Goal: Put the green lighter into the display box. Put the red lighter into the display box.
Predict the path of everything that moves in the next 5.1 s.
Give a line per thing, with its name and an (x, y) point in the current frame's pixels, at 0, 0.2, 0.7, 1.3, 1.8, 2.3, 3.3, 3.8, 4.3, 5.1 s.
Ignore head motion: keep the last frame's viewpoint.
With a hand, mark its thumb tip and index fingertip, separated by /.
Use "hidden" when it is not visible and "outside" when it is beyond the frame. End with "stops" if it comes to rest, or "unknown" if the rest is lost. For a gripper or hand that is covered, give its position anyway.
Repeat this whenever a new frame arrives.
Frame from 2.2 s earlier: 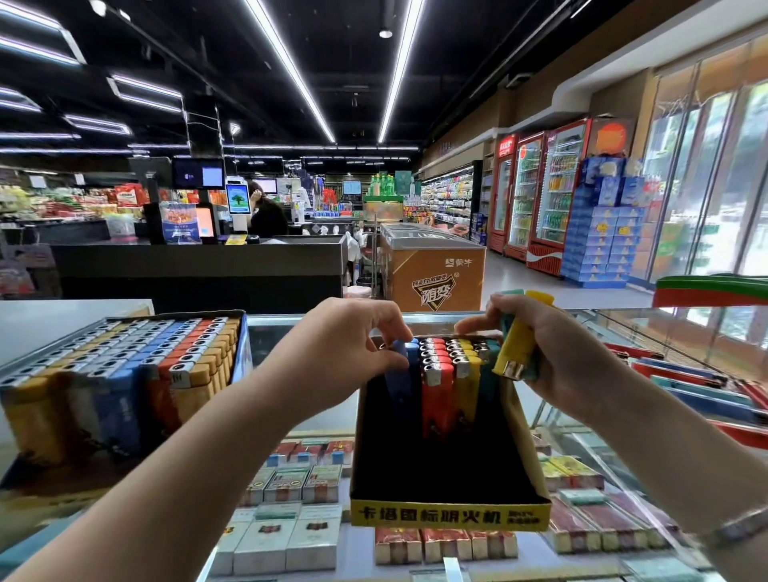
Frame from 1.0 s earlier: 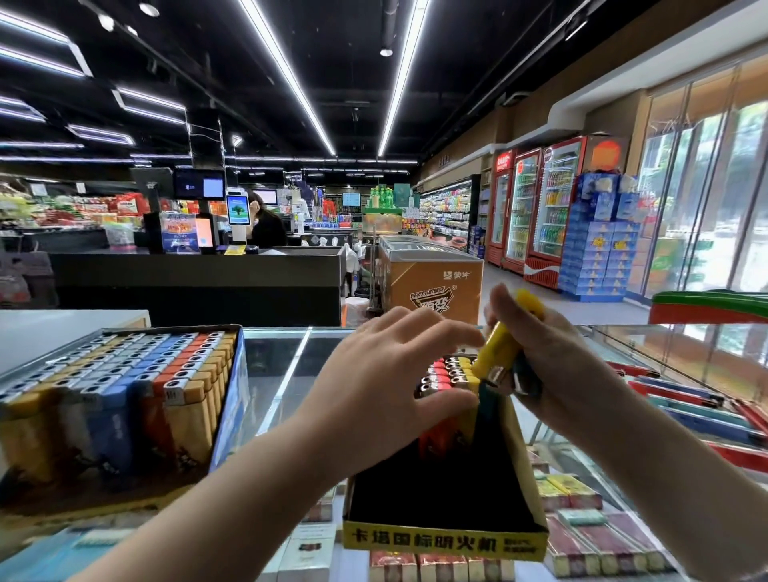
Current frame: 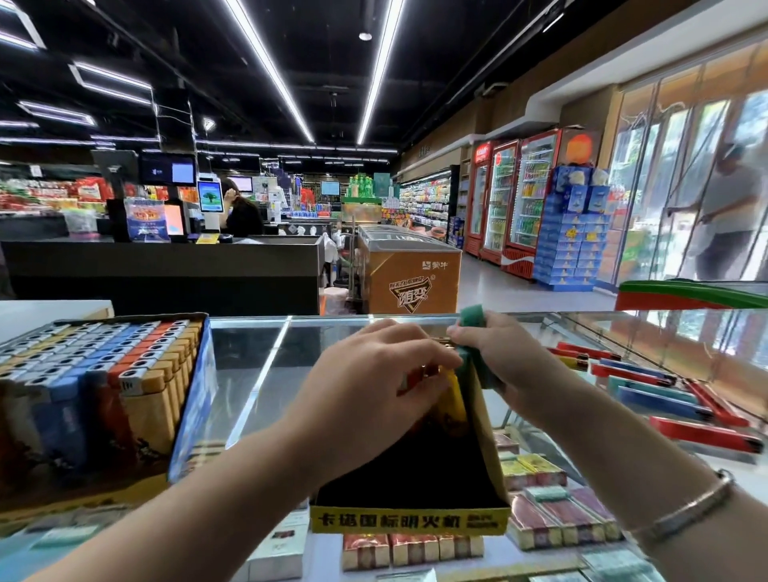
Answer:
yellow lighter: (450, 402) (438, 403) (436, 402) (433, 404) (442, 402) stops
green lighter: (479, 346) (479, 346) (480, 347) (479, 347) (490, 307) (431, 287) (462, 383) (463, 395) (467, 388) (467, 388)
left hand: (459, 375)/(474, 354) (451, 371)/(469, 354) (452, 381)/(460, 373) (432, 385)/(463, 367) (443, 365)/(455, 326) (411, 315)/(420, 285) (479, 362)/(470, 337) (471, 356)/(473, 358) (461, 414)/(486, 353) (440, 413)/(443, 332)
right hand: (442, 329)/(437, 334) (441, 331)/(436, 334) (441, 331)/(438, 333) (439, 331)/(439, 336) (498, 253)/(441, 288) (485, 260)/(428, 293) (422, 361)/(420, 368) (429, 343)/(422, 354) (457, 325)/(445, 346) (553, 362)/(544, 351)

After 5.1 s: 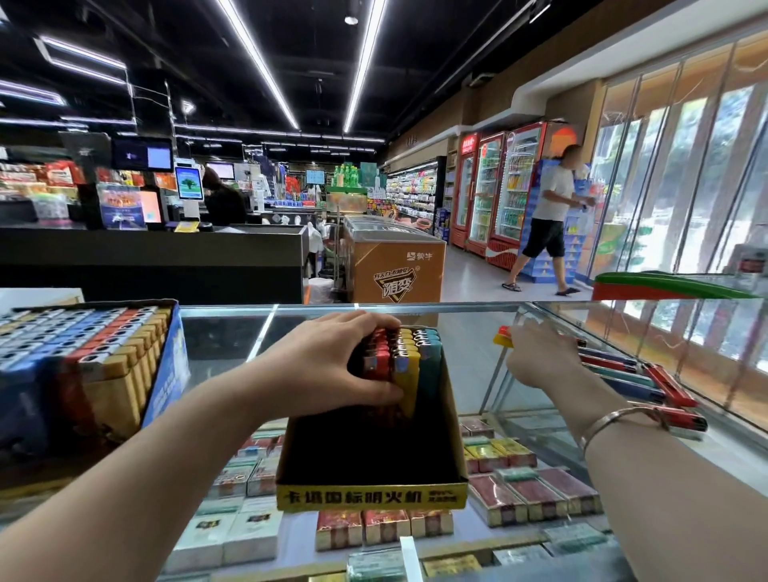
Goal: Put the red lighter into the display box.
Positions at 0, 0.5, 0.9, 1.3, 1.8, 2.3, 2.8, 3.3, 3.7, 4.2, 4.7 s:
red lighter: hidden hidden hidden hidden hidden hidden hidden (522, 300) (439, 300) (378, 259) (361, 377)
red lighter: hidden hidden hidden hidden hidden hidden hidden (535, 305) (469, 307) (470, 310) (456, 338)
red lighter: hidden hidden hidden hidden hidden hidden hidden (551, 319) (459, 334) (462, 329) (471, 361)
yellow lighter: (504, 341) (501, 327) (491, 332) (515, 327) (507, 326) (561, 291) (556, 329) (513, 254) (456, 224) (441, 237) (398, 291)
left hand: (406, 396)/(412, 318) (407, 396)/(413, 318) (407, 395)/(415, 317) (409, 394)/(418, 317) (409, 397)/(419, 317) (407, 395)/(416, 316) (406, 396)/(414, 319) (408, 394)/(413, 318) (445, 333)/(445, 276) (373, 256)/(380, 210) (376, 350)/(396, 331)
right hand: (522, 349)/(515, 338) (523, 332)/(509, 320) (517, 339)/(507, 338) (536, 335)/(532, 327) (526, 340)/(521, 335) (577, 309)/(572, 293) (582, 348)/(579, 337) (503, 300)/(506, 281) (414, 276)/(408, 278) (420, 265)/(417, 278) (397, 335)/(404, 334)

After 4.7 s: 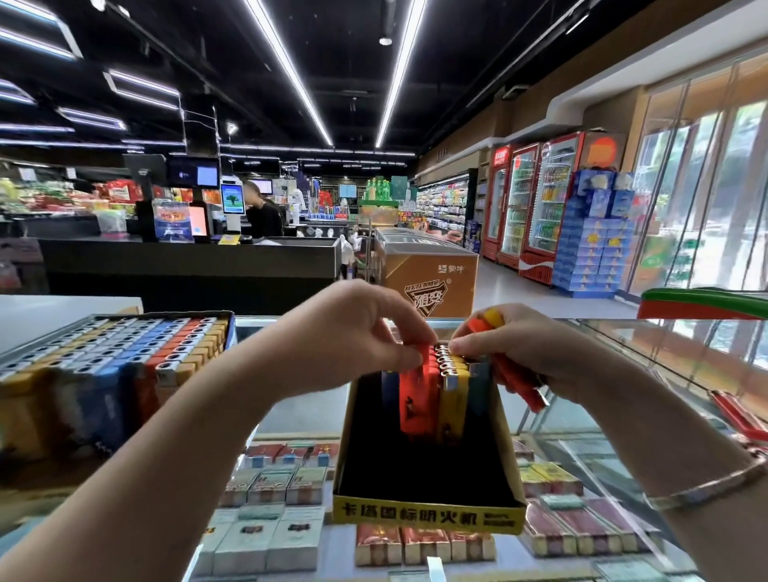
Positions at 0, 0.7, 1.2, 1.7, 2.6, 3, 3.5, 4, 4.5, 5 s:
red lighter: (418, 394) (424, 414) (424, 417) (426, 415) hidden hidden hidden hidden hidden hidden
red lighter: (504, 356) (501, 361) (502, 343) (480, 323) (425, 404) (429, 422) (427, 423) (427, 427) (427, 427) hidden
red lighter: (520, 380) (524, 383) (524, 367) (515, 370) (540, 386) (544, 386) (527, 364) (475, 311) (435, 336) (431, 429)
yellow lighter: (493, 319) (492, 321) (507, 304) (515, 340) (494, 332) (492, 332) (511, 304) (512, 311) (524, 315) (506, 334)
left hand: (427, 366)/(448, 348) (441, 396)/(459, 385) (454, 384)/(439, 387) (502, 342)/(504, 298) (442, 382)/(456, 365) (450, 400)/(453, 395) (479, 378)/(462, 377) (494, 340)/(485, 306) (442, 288)/(460, 264) (454, 402)/(469, 396)
right hand: (443, 352)/(449, 351) (443, 351)/(450, 347) (453, 309)/(473, 327) (463, 263)/(443, 306) (447, 347)/(463, 363) (446, 344)/(463, 362) (477, 334)/(475, 333) (471, 283)/(467, 279) (490, 270)/(484, 290) (468, 299)/(460, 318)

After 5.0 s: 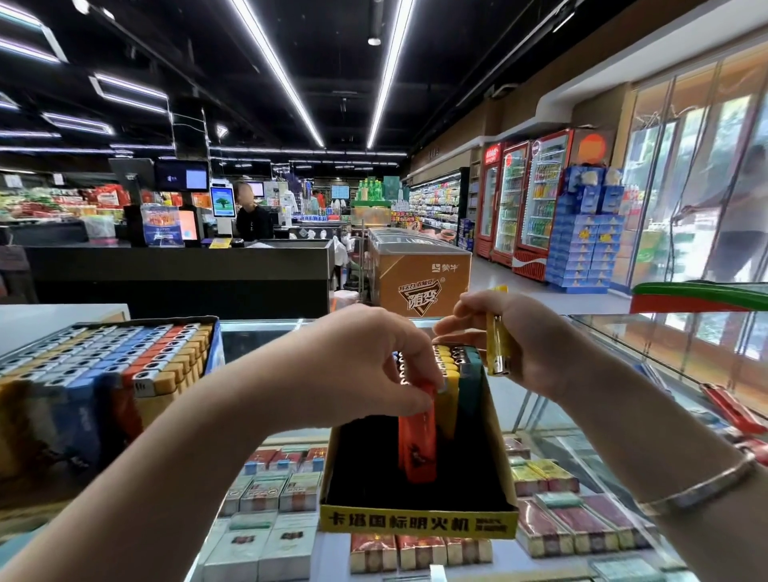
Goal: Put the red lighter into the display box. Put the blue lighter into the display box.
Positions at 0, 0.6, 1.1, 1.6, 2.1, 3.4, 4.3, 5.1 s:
yellow lighter: (497, 332) (494, 334) (480, 297) (457, 279) (455, 361) (447, 405) (458, 416) (458, 416)
red lighter: hidden hidden hidden hidden (738, 406) (738, 406) hidden (732, 430)
left hand: (443, 405)/(457, 398) (445, 425)/(438, 409) (471, 332)/(458, 322) (438, 311)/(430, 290) (452, 332)/(468, 314) (435, 476)/(485, 364) (470, 464)/(504, 369) (457, 459)/(484, 348)
right hand: (458, 298)/(450, 317) (454, 298)/(446, 319) (501, 234)/(431, 287) (490, 235)/(424, 260) (448, 344)/(436, 356) (450, 331)/(443, 342) (730, 448)/(719, 455) (723, 456)/(699, 443)

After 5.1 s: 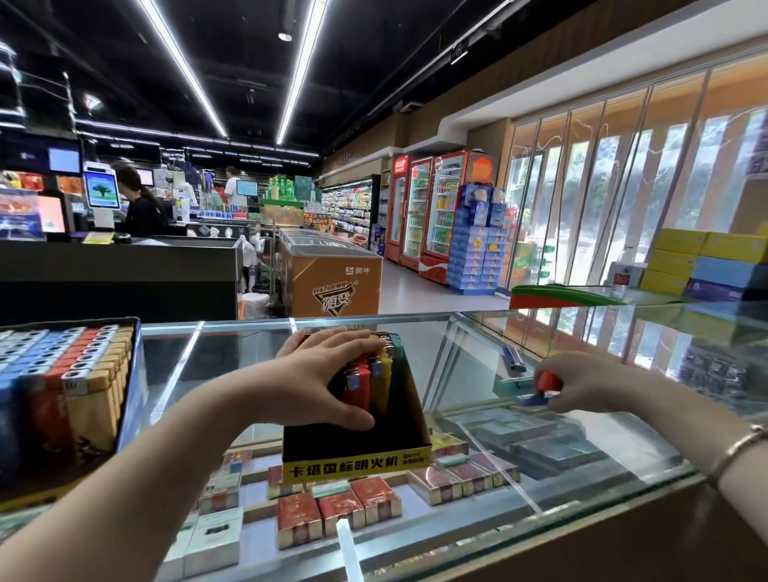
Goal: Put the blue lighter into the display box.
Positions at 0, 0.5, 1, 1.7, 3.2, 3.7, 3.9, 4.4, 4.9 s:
red lighter: (548, 382) (523, 374) (516, 337) (524, 334) (377, 288) (356, 321) (351, 319) (347, 401) (340, 413)
blue lighter: (512, 360) (512, 360) (510, 357) (516, 339) (399, 282) (365, 299) (367, 295) (398, 299) (398, 299)
green lighter: (518, 385) hidden hidden hidden (403, 282) (394, 332) (394, 332) hidden hidden
bunch of blue and red lighters: hidden hidden hidden (552, 374) (416, 291) (390, 305) (392, 304) (418, 308) (416, 309)
left hand: (373, 422)/(393, 336) (378, 422)/(395, 338) (376, 422)/(394, 338) (377, 422)/(394, 338) (361, 422)/(383, 346) (356, 294)/(350, 287) (342, 295)/(345, 282) (366, 378)/(374, 364) (355, 394)/(353, 379)
right hand: (549, 404)/(537, 397) (533, 390)/(526, 392) (517, 350)/(515, 347) (520, 361)/(523, 357) (374, 292)/(374, 274) (354, 336)/(345, 301) (348, 326)/(349, 301) (375, 304)/(380, 297) (374, 305)/(377, 295)

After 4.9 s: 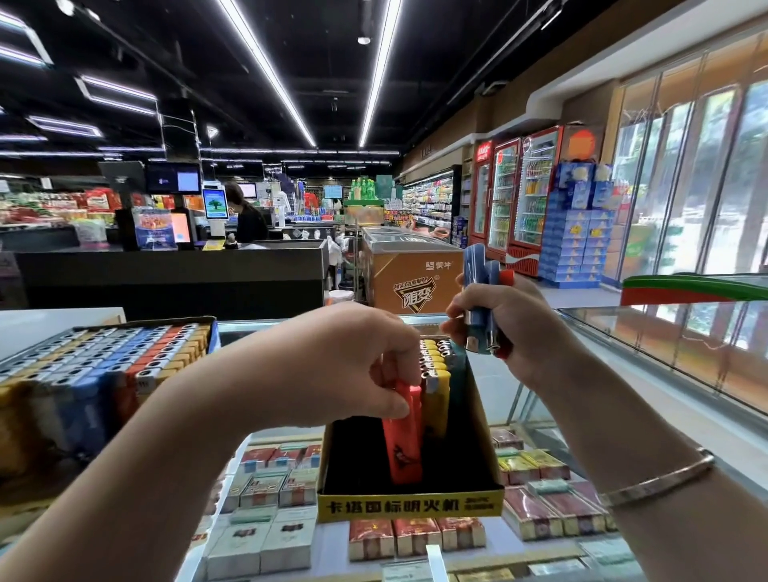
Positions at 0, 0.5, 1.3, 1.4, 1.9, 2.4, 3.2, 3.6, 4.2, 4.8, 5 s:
blue lighter: (476, 295) (475, 297) (438, 308) (435, 308) (377, 310) (371, 365) (373, 381) (374, 388) hidden hidden hidden
green lighter: hidden hidden (463, 335) (461, 335) (468, 318) (476, 323) (474, 322) (472, 320) (461, 321) (432, 307) (442, 317)
bunch of blue and red lighters: (500, 307) (500, 306) (480, 323) (476, 323) (491, 308) (495, 314) (494, 314) (497, 311) (487, 315) (495, 323) (484, 339)
left hand: (421, 412)/(417, 394) (431, 423)/(430, 398) (439, 332)/(441, 304) (444, 331)/(441, 307) (396, 275)/(397, 233) (381, 338)/(396, 323) (386, 366)/(391, 364) (378, 361)/(393, 363) (451, 343)/(465, 301) (420, 296)/(427, 279) (431, 300)/(443, 286)
right hand: (448, 302)/(451, 291) (447, 300)/(450, 292) (428, 293)/(427, 311) (428, 295)/(423, 312) (445, 276)/(451, 287) (456, 284)/(460, 288) (454, 285)/(461, 293) (455, 279)/(457, 285) (451, 265)/(447, 282) (446, 306)/(454, 316) (439, 344)/(445, 349)

